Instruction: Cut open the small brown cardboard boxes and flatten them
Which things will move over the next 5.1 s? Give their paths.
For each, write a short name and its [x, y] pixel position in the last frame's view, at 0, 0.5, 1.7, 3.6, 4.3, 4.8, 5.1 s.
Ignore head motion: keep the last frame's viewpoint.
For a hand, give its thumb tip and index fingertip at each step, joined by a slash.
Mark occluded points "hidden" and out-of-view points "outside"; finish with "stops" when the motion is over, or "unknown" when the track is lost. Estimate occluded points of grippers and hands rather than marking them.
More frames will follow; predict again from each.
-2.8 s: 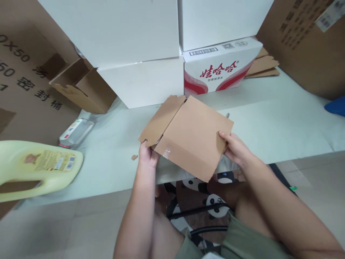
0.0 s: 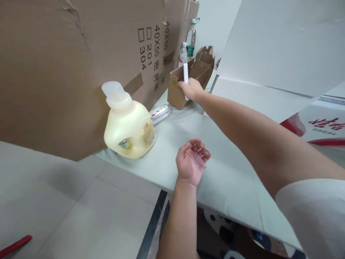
small brown cardboard box: [186, 85] [216, 119] [312, 183] [261, 150] [311, 183] [306, 193] [306, 192]
white utility knife: [186, 72] outside hidden outside hidden outside outside
left hand: [189, 143]/[196, 143] [185, 145]/[184, 142] [281, 162]/[274, 161] unknown
right hand: [178, 82]/[180, 87] [275, 122]/[267, 134] outside [332, 200]/[308, 185] outside outside outside

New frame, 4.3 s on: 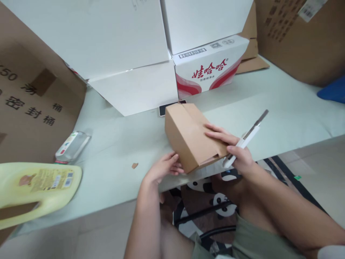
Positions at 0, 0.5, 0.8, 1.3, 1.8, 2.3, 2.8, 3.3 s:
small brown cardboard box: [193, 137] [184, 150] [186, 148] [185, 147] [182, 147] [184, 147] [169, 138] [171, 133]
white utility knife: [246, 140] [249, 138] [223, 119] [222, 165] [212, 161] [249, 170] [220, 128] [220, 126]
left hand: [179, 151]/[181, 155] [169, 147]/[174, 136] [171, 145]/[175, 136] [174, 145]/[177, 134] [173, 145]/[177, 134] [172, 146]/[173, 132] [148, 143]/[147, 131] [148, 146]/[145, 139]
right hand: [224, 149]/[204, 134] [218, 145]/[209, 140] [223, 134]/[229, 122] [230, 169]/[215, 154] [209, 158]/[199, 155] [240, 159]/[223, 158] [215, 142]/[217, 126] [193, 149]/[192, 138]

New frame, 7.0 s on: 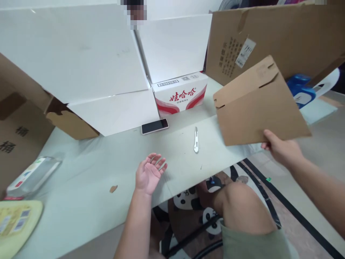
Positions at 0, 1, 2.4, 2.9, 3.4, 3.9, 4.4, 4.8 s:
small brown cardboard box: [259, 104] [212, 84] stops
small brown cardboard box: [71, 122] [71, 122] [141, 148] [174, 145] [172, 141] [173, 143] stops
white utility knife: [196, 140] [184, 143] [169, 156] [228, 145] [214, 147] [207, 137] [206, 135] [206, 134]
left hand: [149, 157]/[152, 156] [121, 170]/[127, 167] [63, 195]/[64, 189] [142, 164]/[144, 148] [143, 158]/[152, 148] [151, 156]/[135, 143] [152, 156]/[136, 139] [153, 154]/[148, 142]
right hand: [259, 126]/[264, 134] [187, 150]/[183, 138] [152, 149]/[160, 152] [207, 141]/[205, 135] [197, 147]/[189, 145] [196, 144]/[198, 125] [198, 145]/[199, 119] [198, 146]/[195, 133]

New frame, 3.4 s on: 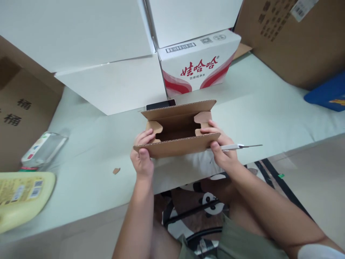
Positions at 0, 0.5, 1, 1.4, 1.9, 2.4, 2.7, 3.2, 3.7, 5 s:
small brown cardboard box: [178, 131] [179, 133] [179, 134] [181, 135] [165, 129] [175, 125] [190, 128] [180, 157] [182, 165] [181, 166]
white utility knife: [237, 147] [228, 131] [225, 126] [226, 126] [219, 134] [234, 149] [237, 150] [225, 155] [221, 120] [196, 174]
left hand: [139, 150]/[153, 136] [150, 147]/[132, 129] [152, 146]/[134, 124] [153, 144]/[148, 128] [131, 140]/[135, 131] [149, 139]/[159, 138] [166, 141]/[174, 142] [152, 143]/[149, 132] [154, 146]/[150, 135] [157, 148]/[152, 134]
right hand: [211, 142]/[200, 138] [209, 136]/[215, 112] [211, 137]/[218, 102] [212, 138]/[209, 122] [206, 136]/[198, 120] [212, 152]/[205, 121] [211, 154]/[197, 131] [206, 173]/[186, 169] [217, 133]/[228, 123] [179, 166]/[174, 167]

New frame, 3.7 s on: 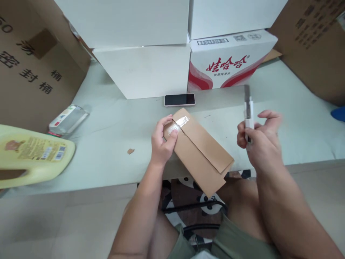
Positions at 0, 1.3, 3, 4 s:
small brown cardboard box: [201, 151] [199, 153] [186, 120] [184, 139]
white utility knife: [249, 115] [222, 157] [227, 114] [227, 114]
right hand: [242, 126]/[255, 118] [203, 149]/[198, 149] [208, 134]/[215, 130] [234, 125]/[227, 128]

